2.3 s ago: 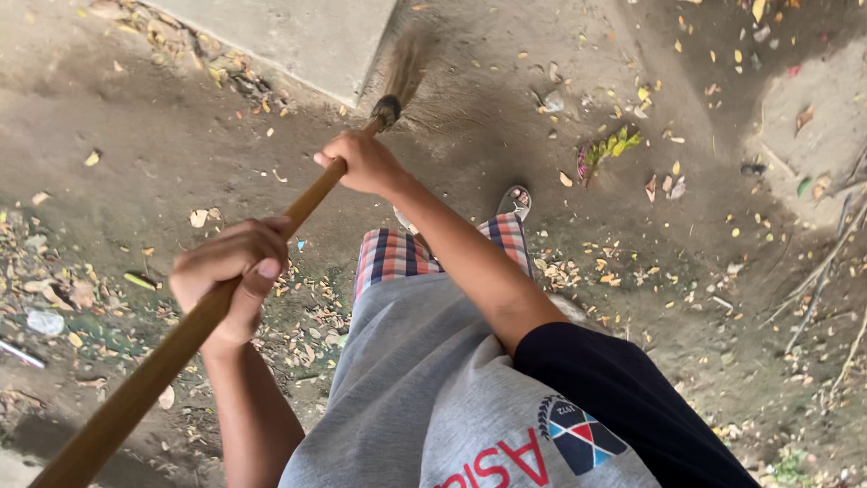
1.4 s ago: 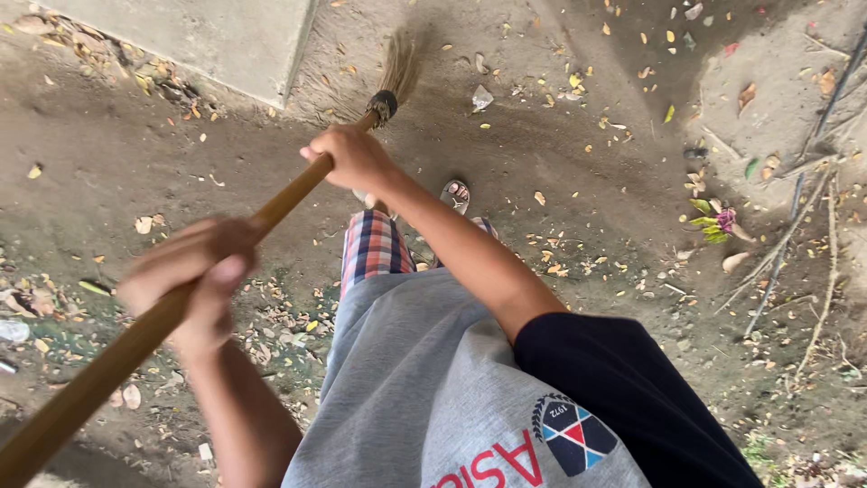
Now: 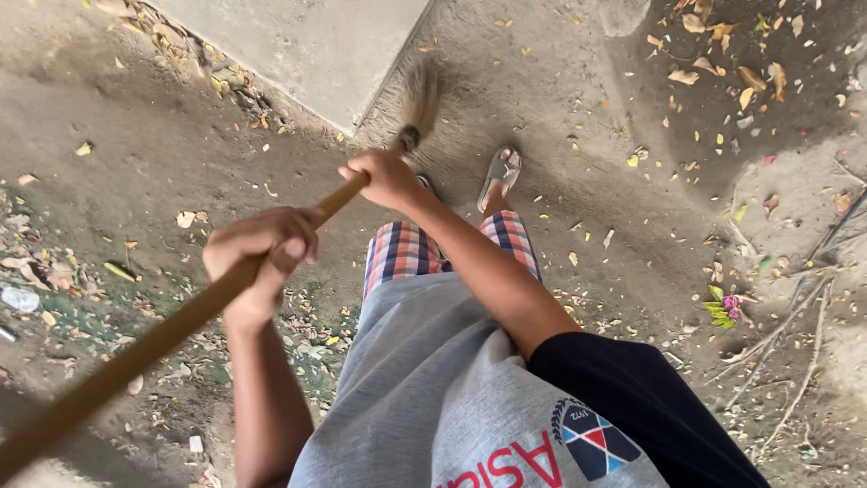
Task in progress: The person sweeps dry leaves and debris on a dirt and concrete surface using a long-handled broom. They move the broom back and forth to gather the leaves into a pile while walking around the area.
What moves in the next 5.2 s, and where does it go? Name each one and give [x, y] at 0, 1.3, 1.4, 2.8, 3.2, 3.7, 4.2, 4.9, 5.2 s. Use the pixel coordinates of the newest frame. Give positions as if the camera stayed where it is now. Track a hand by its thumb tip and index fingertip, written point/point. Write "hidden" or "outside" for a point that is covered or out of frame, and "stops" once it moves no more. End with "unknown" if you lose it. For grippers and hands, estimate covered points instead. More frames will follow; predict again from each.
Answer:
long-handled wooden broom: [318, 214] [522, 79] [541, 73] outside outside outside outside outside outside
left hand: [296, 242]/[295, 268] outside/[549, 37] outside/[564, 28] outside outside outside outside outside outside
right hand: [343, 176]/[361, 190] [543, 119]/[540, 118] [564, 109]/[566, 110] outside outside outside outside outside outside

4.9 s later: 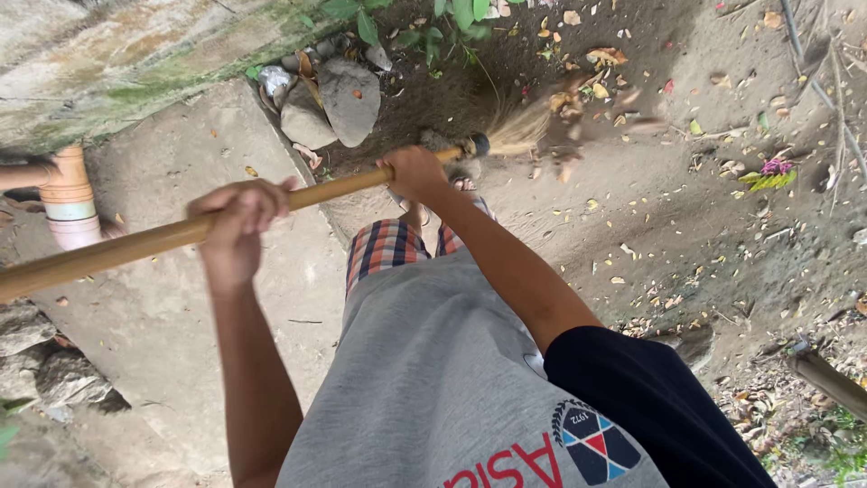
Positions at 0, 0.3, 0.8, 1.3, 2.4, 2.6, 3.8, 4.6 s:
long-handled wooden broom: [332, 188] [349, 207] [460, 151] [528, 130] [739, 57] outside outside outside
left hand: [251, 190]/[256, 228] [325, 258]/[324, 275] [532, 193]/[518, 206] [615, 156]/[583, 192] outside/[854, 75] outside outside outside
right hand: [383, 173]/[387, 173] [367, 167]/[377, 173] [447, 117]/[443, 121] [507, 109]/[501, 105] [625, 157]/[618, 161] [779, 57]/[753, 72] [765, 135]/[755, 138] [848, 235]/[828, 237]

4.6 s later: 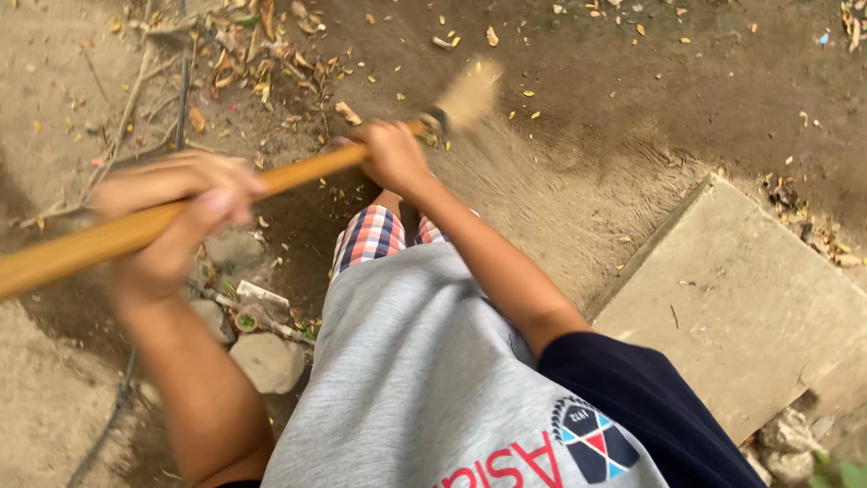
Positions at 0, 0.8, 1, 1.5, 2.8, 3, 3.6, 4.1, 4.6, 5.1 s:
long-handled wooden broom: [305, 171] outside [355, 15] [445, 24] outside outside outside outside outside outside
left hand: [232, 191]/[246, 201] outside outside outside outside outside outside outside outside outside
right hand: [344, 147]/[355, 148] outside [413, 57]/[427, 71] [475, 68]/[473, 66] outside outside outside outside outside outside

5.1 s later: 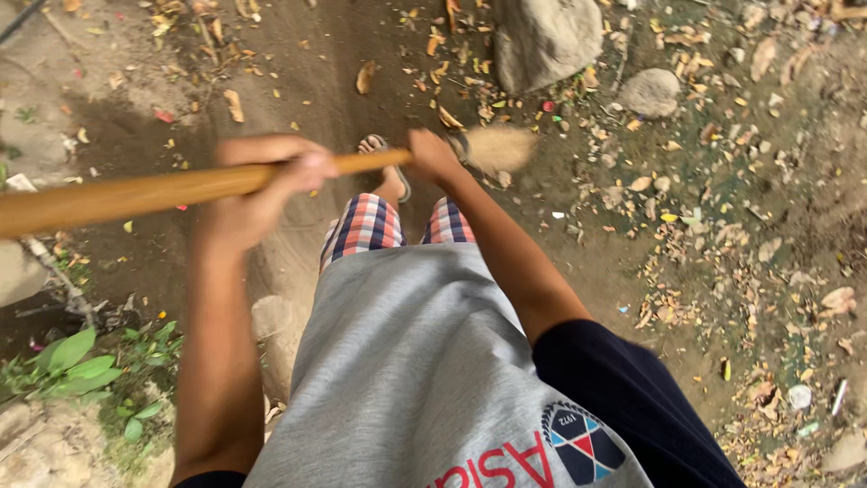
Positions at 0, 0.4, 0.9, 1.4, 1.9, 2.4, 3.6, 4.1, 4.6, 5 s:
long-handled wooden broom: [345, 164] [264, 138] [68, 88] [256, 81] outside outside outside outside outside outside
left hand: [311, 162]/[322, 164] [169, 90]/[192, 97] outside [154, 23]/[176, 34] outside outside outside outside outside outside
right hand: [401, 160]/[412, 146] [365, 161]/[363, 154] [193, 74]/[210, 78] [330, 80]/[341, 77] [306, 31]/[301, 21] [260, 41]/[257, 32] outside outside outside outside

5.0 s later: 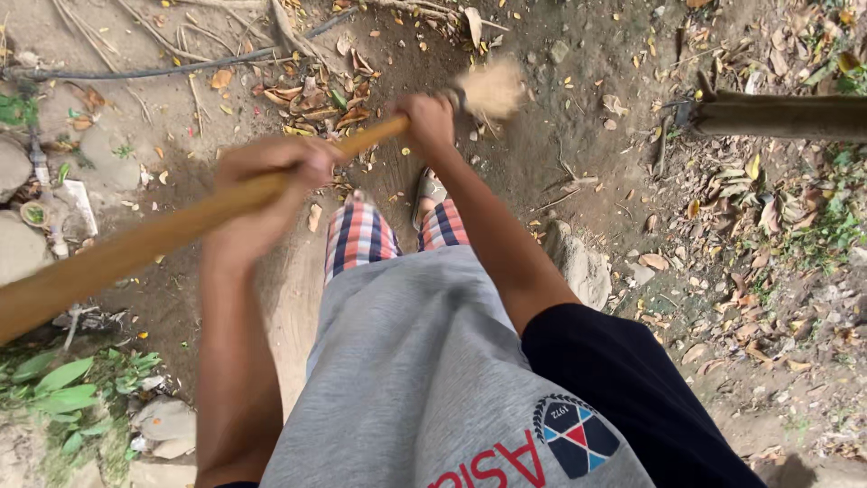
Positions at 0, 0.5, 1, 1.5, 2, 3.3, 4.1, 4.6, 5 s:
long-handled wooden broom: [352, 145] [375, 123] outside [496, 73] outside outside outside outside outside
left hand: [319, 161]/[325, 162] [381, 74]/[380, 95] outside [550, 11]/[544, 25] outside outside outside outside outside
right hand: [397, 120]/[392, 114] [438, 164]/[443, 161] outside [557, 134]/[554, 134] outside outside outside outside outside

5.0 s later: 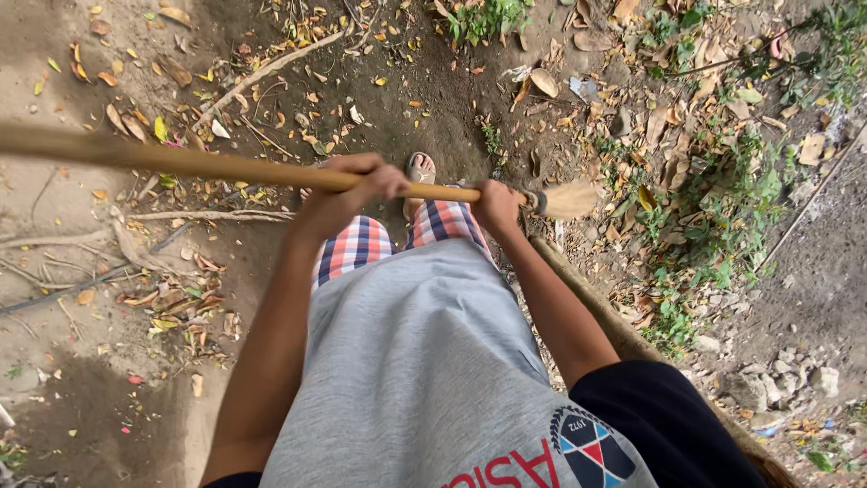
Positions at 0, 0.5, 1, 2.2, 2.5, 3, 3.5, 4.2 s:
long-handled wooden broom: [406, 190] [354, 141] [421, 40] outside outside outside outside outside
left hand: [394, 172]/[397, 191] [277, 115]/[290, 143] outside/[427, 3] outside outside outside outside outside
right hand: [466, 192]/[465, 192] [425, 140]/[417, 132] [457, 22]/[463, 32] [562, 31]/[561, 30] outside outside outside outside

